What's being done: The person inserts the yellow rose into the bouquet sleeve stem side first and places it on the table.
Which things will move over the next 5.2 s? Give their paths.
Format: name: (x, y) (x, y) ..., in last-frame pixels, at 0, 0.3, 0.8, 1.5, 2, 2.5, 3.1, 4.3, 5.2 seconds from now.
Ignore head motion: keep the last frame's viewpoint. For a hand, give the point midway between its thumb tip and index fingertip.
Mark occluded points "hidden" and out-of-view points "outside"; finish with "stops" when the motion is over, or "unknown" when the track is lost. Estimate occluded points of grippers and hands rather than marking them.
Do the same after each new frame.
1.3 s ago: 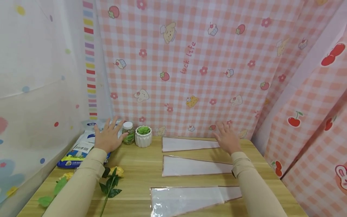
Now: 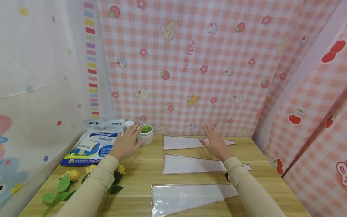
left hand: (145, 133) (151, 138) (161, 149) (165, 159) stops
right hand: (198, 131) (194, 137) (187, 152) (184, 162) (185, 162) (185, 161) (185, 162) (179, 163) (180, 162)

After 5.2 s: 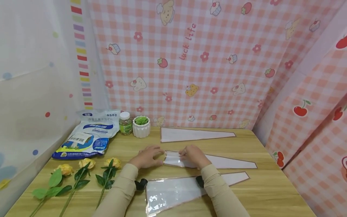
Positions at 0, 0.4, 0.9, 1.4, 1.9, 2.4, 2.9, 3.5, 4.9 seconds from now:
clear tapered bouquet sleeve: (203, 160) (204, 163) (204, 162) (198, 157) (197, 167) (196, 158) (196, 160) (195, 154) (198, 158)
left hand: (164, 154) (162, 151) (162, 153) (161, 154) (161, 147) (161, 149) (161, 150) (160, 151) (159, 142)
right hand: (179, 156) (177, 151) (178, 148) (173, 150) (174, 155) (174, 153) (171, 150) (173, 149) (177, 147)

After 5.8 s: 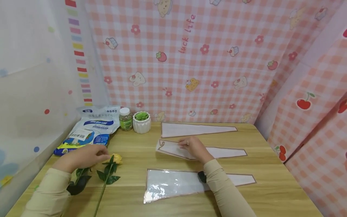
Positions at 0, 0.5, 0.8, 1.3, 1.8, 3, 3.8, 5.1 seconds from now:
yellow rose: (106, 179) (106, 179) (106, 179) (112, 178) (108, 178) (101, 144) (106, 133) (126, 123)
left hand: (113, 155) (102, 179) (107, 182) (108, 188) (107, 184) (109, 149) (112, 139) (132, 128)

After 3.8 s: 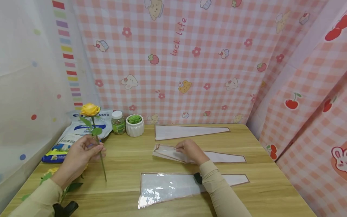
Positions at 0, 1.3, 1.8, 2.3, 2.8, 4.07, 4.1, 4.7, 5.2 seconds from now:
yellow rose: (97, 137) (118, 127) (126, 124) (132, 126) (135, 125) (138, 131) (139, 131) (141, 138) (143, 142)
left hand: (104, 143) (125, 132) (135, 131) (140, 129) (143, 125) (148, 134) (148, 135) (150, 139) (151, 141)

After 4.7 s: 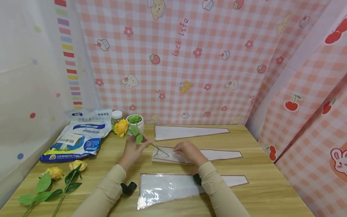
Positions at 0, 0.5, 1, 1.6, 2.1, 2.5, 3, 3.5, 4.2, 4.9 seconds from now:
yellow rose: (141, 138) (144, 142) (145, 143) (148, 145) (150, 147) (151, 145) (153, 143) (153, 143) (154, 143) (156, 148)
left hand: (150, 139) (151, 142) (153, 143) (156, 145) (158, 147) (153, 144) (147, 141) (150, 141) (136, 138) (135, 139)

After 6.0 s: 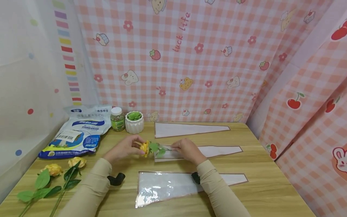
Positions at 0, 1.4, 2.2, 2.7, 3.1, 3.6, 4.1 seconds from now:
yellow rose: (164, 149) (171, 152) (176, 155) (176, 155) (179, 154) (183, 150) (182, 147)
left hand: (146, 146) (150, 149) (156, 149) (156, 151) (150, 146) (148, 144) (146, 145)
right hand: (171, 147) (167, 148) (166, 147) (166, 146) (174, 152) (178, 149) (176, 147)

